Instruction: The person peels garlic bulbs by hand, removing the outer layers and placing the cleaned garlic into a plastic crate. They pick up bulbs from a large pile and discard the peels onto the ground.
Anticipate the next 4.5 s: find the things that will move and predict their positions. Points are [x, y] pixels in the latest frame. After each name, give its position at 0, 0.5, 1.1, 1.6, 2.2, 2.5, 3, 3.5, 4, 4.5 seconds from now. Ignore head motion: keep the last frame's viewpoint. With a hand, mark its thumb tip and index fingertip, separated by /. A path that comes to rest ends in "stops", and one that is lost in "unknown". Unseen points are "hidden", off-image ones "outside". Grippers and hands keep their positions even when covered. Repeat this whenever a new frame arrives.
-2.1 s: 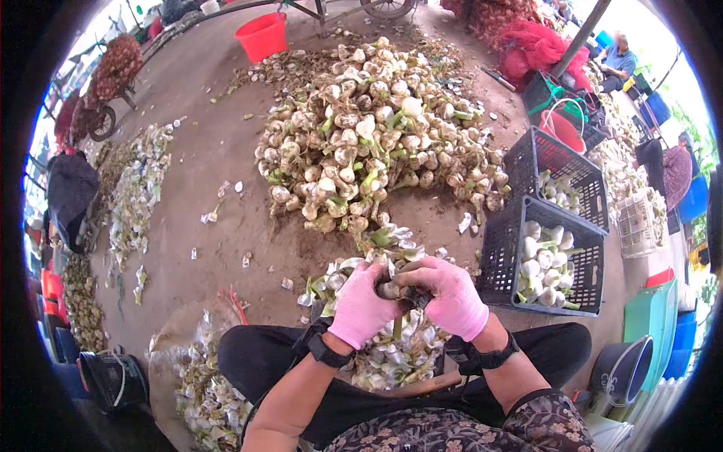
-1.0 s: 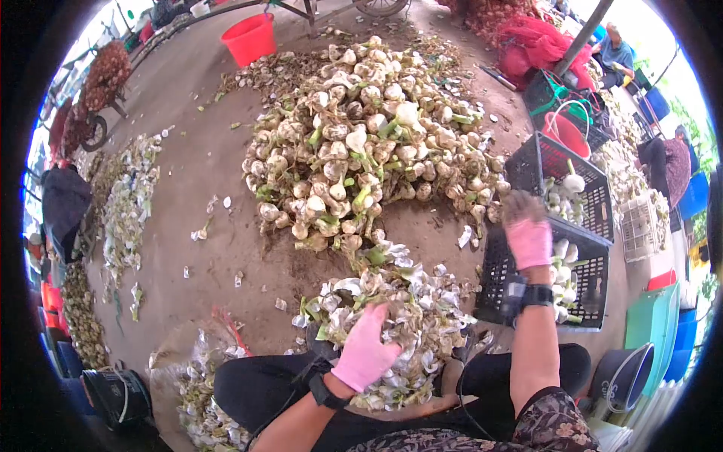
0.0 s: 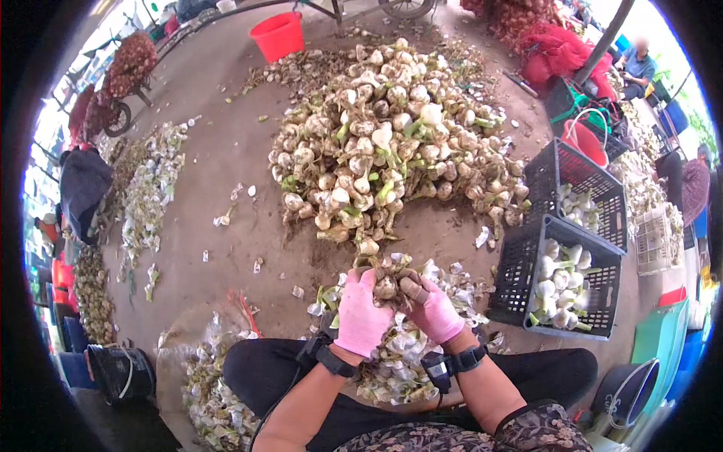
garlic bulb with thin green stem: [386, 288] [385, 300] [392, 287] [403, 297] [405, 307] [410, 313] [406, 299] [531, 189] hidden hidden
small dark peeling knife: [394, 266] [412, 293] [428, 298] [440, 300] [425, 305] hidden hidden hidden hidden hidden
left hand: [386, 304]/[380, 275] [381, 318]/[377, 284] [392, 303]/[387, 273] [402, 313]/[402, 286] [401, 310]/[405, 288] [405, 322]/[410, 300] [395, 296]/[391, 285] [401, 316]/[406, 296] [401, 315]/[394, 282] [387, 297]/[375, 253]
right hand: [400, 290]/[392, 276] [394, 291]/[396, 280] [413, 293]/[414, 282] [432, 295]/[428, 272] [427, 297]/[426, 279] [444, 286]/[432, 263] [411, 307]/[404, 277] [526, 209]/[522, 188] [387, 197]/[382, 185] [417, 257]/[411, 234]

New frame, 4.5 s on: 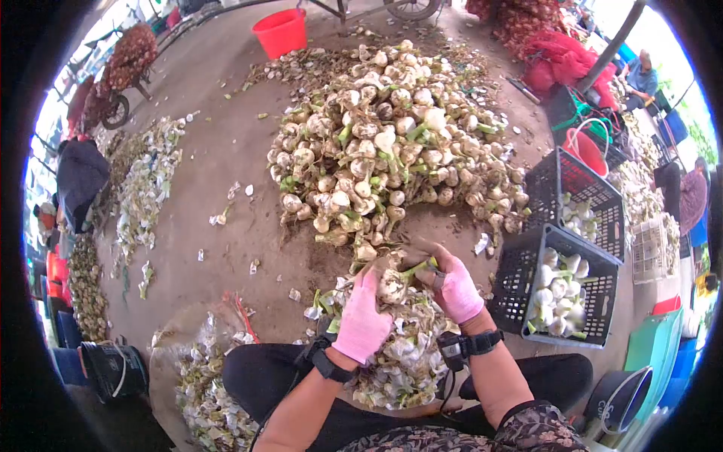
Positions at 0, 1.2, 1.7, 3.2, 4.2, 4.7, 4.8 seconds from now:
large garlic bulb with long green stem: [392, 285] [402, 298] [406, 311] [403, 311] [402, 304] [402, 303] [398, 299]
small dark peeling knife: hidden [449, 299] [443, 268] [432, 313] [440, 303] [442, 303] [445, 309]
left hand: [389, 306]/[378, 261] [384, 302]/[395, 282] [413, 339]/[402, 291] [393, 324]/[401, 289] [417, 328]/[392, 281] [389, 307]/[396, 284] [397, 309]/[396, 281]
right hand: [421, 268]/[415, 243] [431, 296]/[431, 281] [438, 268]/[437, 251] [436, 306]/[433, 293] [425, 292]/[420, 281] [428, 301]/[426, 288] [430, 305]/[424, 293]

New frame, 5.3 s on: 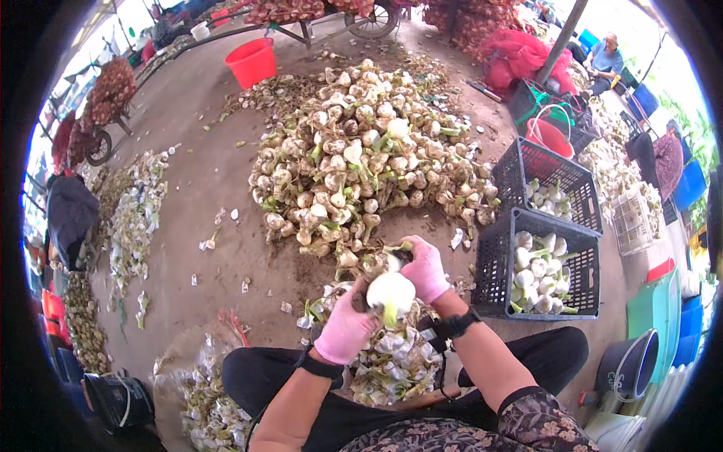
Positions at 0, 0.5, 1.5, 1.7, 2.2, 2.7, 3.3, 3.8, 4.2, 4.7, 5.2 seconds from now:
large garlic bulb with long green stem: [391, 294] [382, 288] [383, 294] [378, 290] [398, 321] [387, 291] [546, 177] hidden hidden hidden hidden
small garlic bulb with slender stem: hidden hidden hidden hidden hidden hidden hidden hidden [383, 237] [376, 273] [363, 277]
small dark peeling knife: [401, 255] [417, 286] [418, 275] [414, 294] [407, 274] hidden hidden [347, 193] [355, 207] [369, 232] [393, 274]
left hand: [396, 313]/[388, 275] [386, 304]/[379, 272] [371, 292]/[382, 276] [374, 291]/[378, 273] [397, 325]/[396, 285] [401, 300]/[377, 268] [383, 321]/[378, 289] [381, 311]/[373, 281] [373, 312]/[358, 282] [371, 299]/[372, 260] [357, 302]/[350, 263]
right hand: [401, 258]/[398, 246] [407, 290]/[396, 269] [415, 280]/[400, 262] [405, 292]/[395, 275] [409, 278]/[405, 270] [391, 312]/[387, 274] [528, 181]/[530, 172] [346, 195]/[347, 188] [393, 232]/[391, 222] [383, 264]/[381, 252] [373, 270]/[372, 258]

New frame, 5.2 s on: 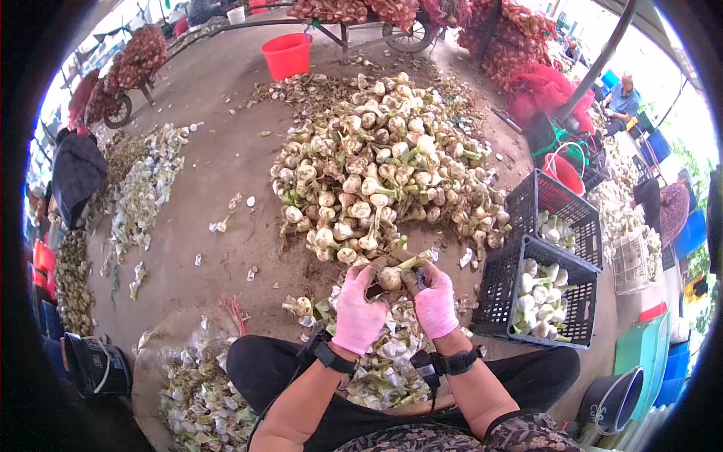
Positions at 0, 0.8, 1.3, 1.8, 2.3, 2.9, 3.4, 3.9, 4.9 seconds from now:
small garlic bulb with slender stem: [391, 278] [399, 280] [394, 283] [418, 296] [419, 303] [409, 293] hidden hidden hidden
small dark peeling knife: [419, 279] [423, 282] [423, 288] [436, 290] [444, 292] hidden hidden hidden [381, 272]
left hand: [382, 301]/[381, 263] [378, 268]/[402, 272] [394, 295]/[379, 270] [415, 308]/[413, 283] [409, 300]/[416, 285] [412, 291]/[400, 277] [413, 294]/[410, 278] [420, 287]/[421, 278] [401, 344]/[405, 337]
right hand: [401, 273]/[400, 262] [419, 286]/[415, 266] [419, 289]/[415, 272] [435, 287]/[426, 266] [434, 289]/[429, 279] [417, 310]/[419, 280] [533, 234]/[514, 219] [430, 269]/[408, 255] [392, 268]/[386, 257]

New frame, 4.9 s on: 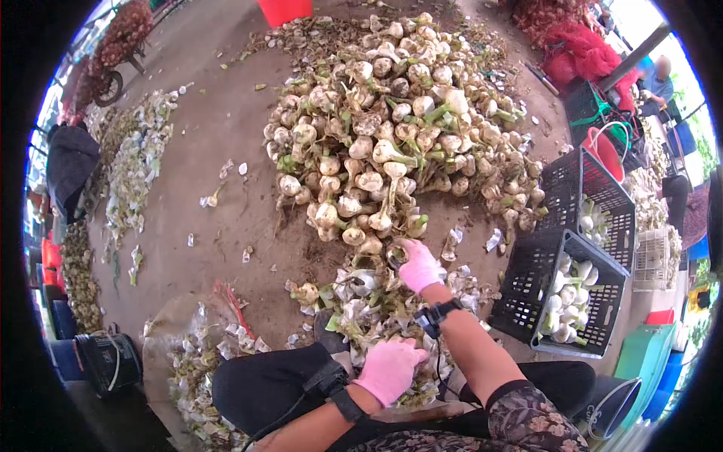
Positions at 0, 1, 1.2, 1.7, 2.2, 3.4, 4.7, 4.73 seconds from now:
large garlic bulb with green stem: [396, 253] [413, 332] [405, 325] [420, 331] [428, 338] [449, 413] [405, 311] [407, 312]
small dark peeling knife: [394, 261] [451, 325] [447, 322] [486, 335] [468, 309] hidden hidden hidden
left hand: [413, 367]/[419, 356] [409, 350]/[402, 302] [411, 350]/[395, 299] [389, 306]/[428, 305] [440, 364]/[434, 318] [370, 297]/[393, 303] [371, 284]/[394, 285] [370, 285]/[394, 285]
right hand: [409, 257]/[401, 243] [434, 316]/[427, 294] [429, 318]/[429, 297] [462, 332]/[463, 310] [466, 316]/[462, 288] [512, 413]/[508, 388] [454, 360]/[448, 340] [455, 354]/[453, 331]

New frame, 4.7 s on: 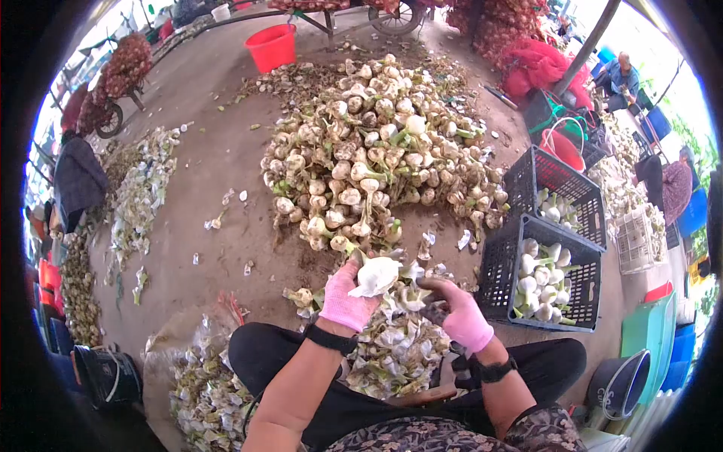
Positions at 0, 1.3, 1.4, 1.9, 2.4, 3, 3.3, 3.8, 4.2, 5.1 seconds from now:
large garlic bulb with green stem: [380, 275] [528, 268] hidden hidden hidden hidden hidden hidden hidden hidden
round garlic bulb with thick green stem: hidden hidden hidden [377, 244] [402, 271] [390, 276] [392, 273] [394, 280] [394, 281] [462, 280]
small dark peeling knife: hidden hidden hidden [396, 232] [405, 245] [426, 274] [434, 273] [438, 280] hidden hidden
left hand: [349, 254]/[367, 252] [418, 284]/[422, 270] [425, 296]/[430, 285] [385, 292]/[376, 268] [400, 293]/[398, 250] [393, 298]/[387, 251] [385, 271]/[380, 252] [401, 282]/[391, 259] [375, 263]/[378, 246] [422, 296]/[407, 264]
right hand: [426, 310]/[420, 287] [522, 271]/[523, 258] [480, 264]/[482, 256] [390, 238]/[390, 229] [417, 253]/[412, 238] [410, 267]/[407, 247] [421, 271]/[419, 256] [421, 283]/[415, 269] [400, 313]/[394, 298] [463, 290]/[461, 267]

